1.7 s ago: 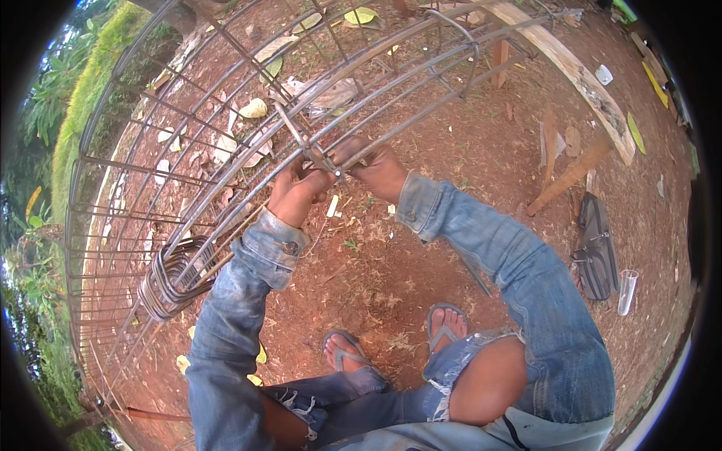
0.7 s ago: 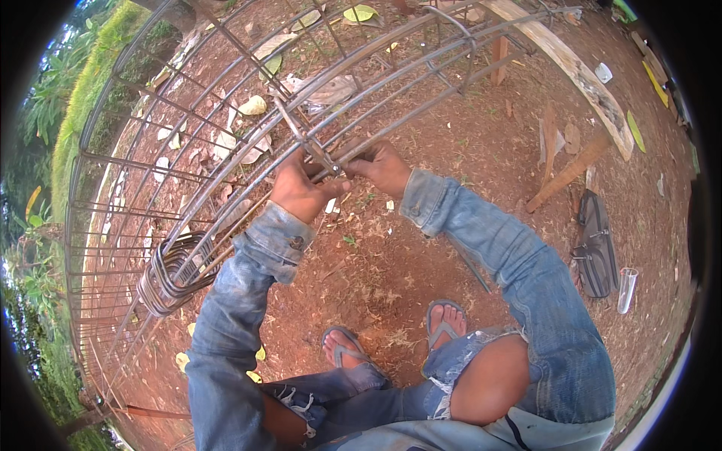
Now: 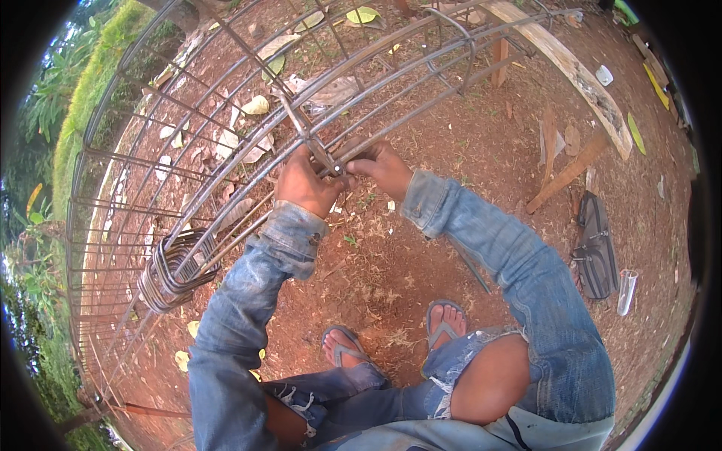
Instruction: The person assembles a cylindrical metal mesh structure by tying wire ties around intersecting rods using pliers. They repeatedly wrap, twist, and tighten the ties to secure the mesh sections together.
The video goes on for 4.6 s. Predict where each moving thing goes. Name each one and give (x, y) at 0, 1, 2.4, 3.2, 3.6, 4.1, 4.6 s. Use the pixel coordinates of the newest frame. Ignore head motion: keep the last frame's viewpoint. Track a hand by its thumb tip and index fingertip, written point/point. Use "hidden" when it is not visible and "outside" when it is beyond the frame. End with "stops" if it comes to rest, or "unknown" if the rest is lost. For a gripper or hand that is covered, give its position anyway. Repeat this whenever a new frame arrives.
thin tie wire: (340, 171) (336, 169) (336, 150) (323, 156) (327, 162) (351, 156) (378, 150)
left hand: (347, 182)/(322, 156) (338, 175)/(314, 150) (328, 162)/(316, 138) (306, 153)/(306, 122) (312, 160)/(298, 134) (357, 187)/(337, 158) (400, 213)/(386, 166)
right hand: (345, 168)/(335, 159) (337, 158)/(334, 158) (330, 161)/(327, 150) (326, 163)/(325, 151) (329, 164)/(326, 154) (350, 152)/(346, 149) (375, 128)/(369, 134)

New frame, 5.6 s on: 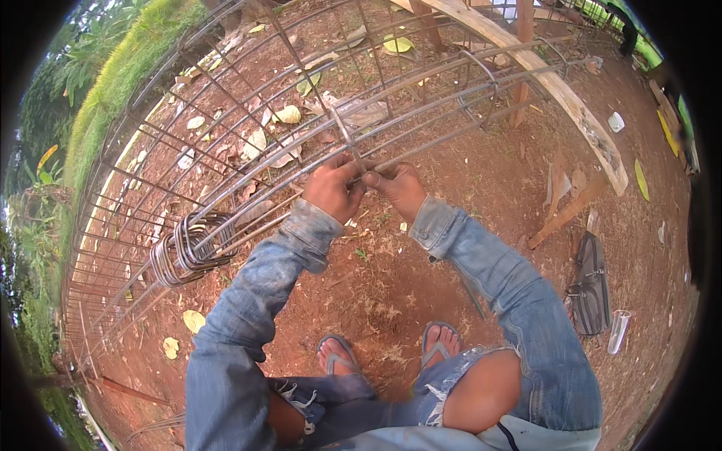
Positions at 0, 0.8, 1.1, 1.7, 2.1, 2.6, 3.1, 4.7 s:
thin tie wire: (363, 171) (372, 181) (368, 187) (361, 200) (359, 194) (359, 198) (363, 186) (370, 181)
left hand: (363, 184)/(369, 165) (355, 186)/(359, 173) (355, 189)/(357, 179) (354, 191)/(359, 177) (354, 189)/(355, 181) (356, 187)/(358, 180) (359, 187)/(357, 178) (365, 190)/(363, 175)
right hand: (364, 176)/(359, 168) (386, 185)/(382, 183) (379, 192)/(373, 198) (365, 206)/(359, 211) (362, 201)/(358, 201) (361, 210)/(369, 209) (355, 196)/(354, 193) (469, 301)/(476, 279)

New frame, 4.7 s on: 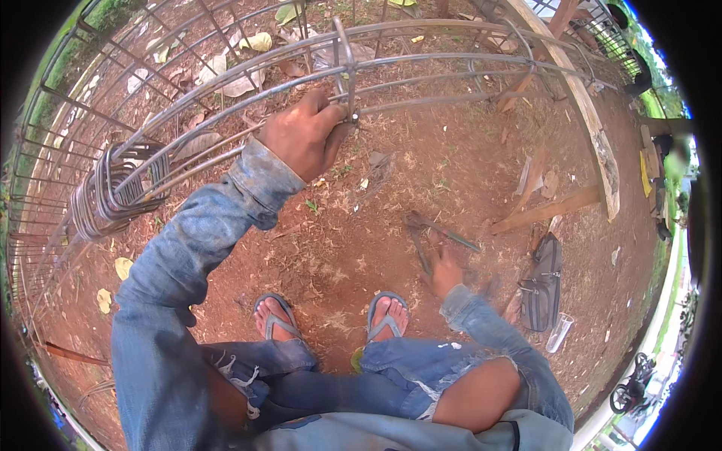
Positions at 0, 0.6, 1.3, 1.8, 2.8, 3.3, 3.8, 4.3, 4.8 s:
green-handled steel pliers: (433, 238) (445, 227) (415, 142) (404, 147) (407, 172) (377, 158) (363, 148) (375, 152) (373, 173)
thin tie wire: (353, 120) (355, 117) (373, 144) (372, 140) (375, 143) (350, 111) (343, 107) (346, 107) (352, 116)
left hand: (344, 129)/(346, 110) (334, 208)/(337, 174) (424, 161)/(383, 125) (423, 152)/(385, 139) (415, 145)/(409, 155) (401, 164)/(386, 151) (391, 148)/(383, 148) (397, 136)/(397, 148) (386, 156)/(395, 179)
right hand: (423, 269)/(434, 248) (455, 240)/(455, 233) (444, 164)/(447, 164) (431, 177)/(433, 172) (441, 225)/(420, 191) (395, 220)/(384, 197) (370, 211)/(376, 176) (386, 203)/(412, 174) (401, 242)/(381, 233)

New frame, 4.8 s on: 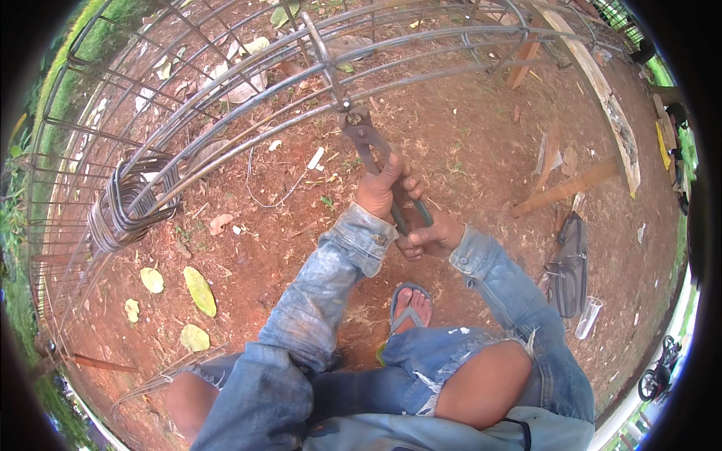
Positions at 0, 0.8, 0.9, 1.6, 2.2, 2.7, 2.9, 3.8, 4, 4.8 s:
green-handled steel pliers: (382, 167) (375, 157) (375, 157) (384, 141) (391, 127) (372, 155) (368, 155) (387, 165) (385, 164) (390, 177)
left hand: (390, 149)/(403, 172) (399, 158)/(399, 160) (402, 160)/(401, 160) (419, 139)/(404, 145) (426, 125)/(411, 122) (407, 154)/(399, 159) (399, 161)/(392, 172) (416, 177)/(410, 169) (427, 170)/(413, 170) (402, 160)/(411, 178)
right hand: (415, 236)/(395, 228) (392, 206)/(394, 186) (390, 207)/(395, 185) (410, 181)/(412, 161) (424, 151)/(422, 130) (378, 209)/(393, 186) (362, 219)/(386, 190) (399, 232)/(406, 206) (399, 227)/(423, 196) (397, 254)/(421, 202)

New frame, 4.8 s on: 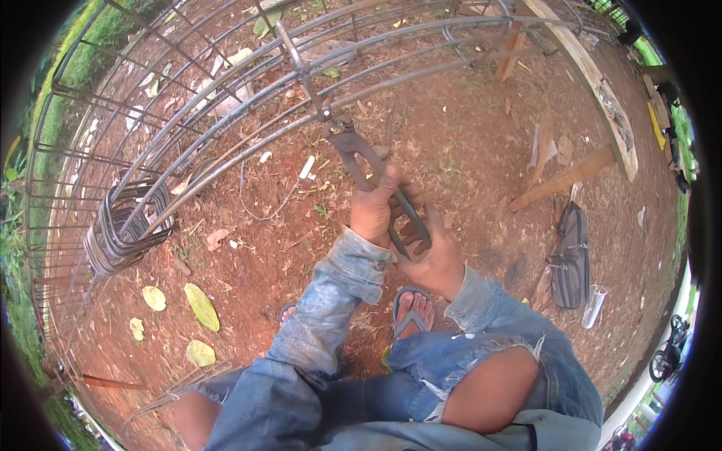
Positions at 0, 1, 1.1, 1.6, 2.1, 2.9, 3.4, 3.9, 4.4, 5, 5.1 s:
green-handled steel pliers: (377, 184) (418, 180) (397, 185) (415, 179) (344, 257) stops
thin tie wire: (334, 124) (373, 160) (354, 173) (313, 166) (337, 184) (336, 176) (338, 225) (300, 267) (194, 263) (93, 308) (109, 297)
left hand: (387, 166)/(398, 183) (373, 189)/(356, 173) (369, 180)/(357, 170) (310, 151)/(328, 157) (333, 170)/(345, 173) (300, 171)/(329, 169) (318, 183)/(347, 194) (229, 200)/(268, 214) (122, 228)/(141, 223) (89, 301)/(89, 299) (108, 297)/(112, 295)
right hand: (391, 261)/(412, 206) (458, 209)/(456, 199) (442, 216)/(439, 206) (422, 231)/(418, 213) (346, 211)/(345, 187) (357, 172)/(352, 176) (328, 267)/(351, 274) (338, 319)/(373, 316) (238, 273)/(264, 265) unknown

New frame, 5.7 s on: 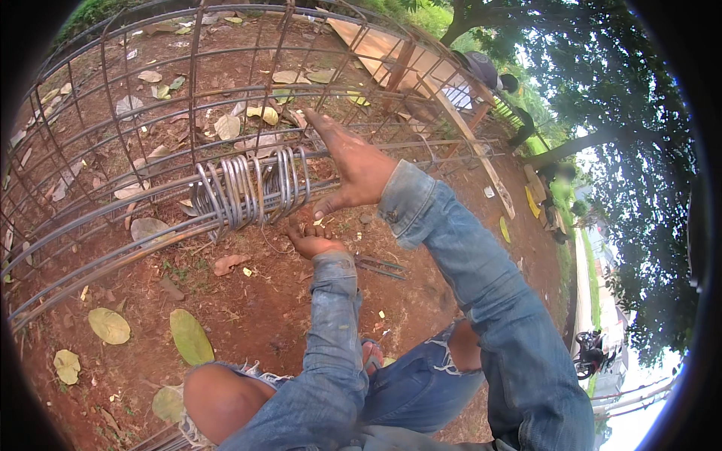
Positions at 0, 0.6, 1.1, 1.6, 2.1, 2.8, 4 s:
thin tie wire: (299, 228) (317, 218) (330, 216) (329, 215) (327, 214) stops
rectangular steel stirrup ring: (302, 178) (327, 175) (338, 174) (343, 175) (342, 173) (331, 176) (342, 172)
left hand: (287, 222)/(296, 216) (314, 212)/(317, 206) (326, 209)/(330, 204) (322, 204)/(332, 212) (325, 202)/(329, 205) (313, 201)/(319, 199) (317, 190)/(324, 192)
right hand: (318, 217)/(316, 111) (340, 201)/(325, 117) (361, 195)/(364, 107) (374, 186)/(406, 126) (369, 185)/(400, 128) unknown

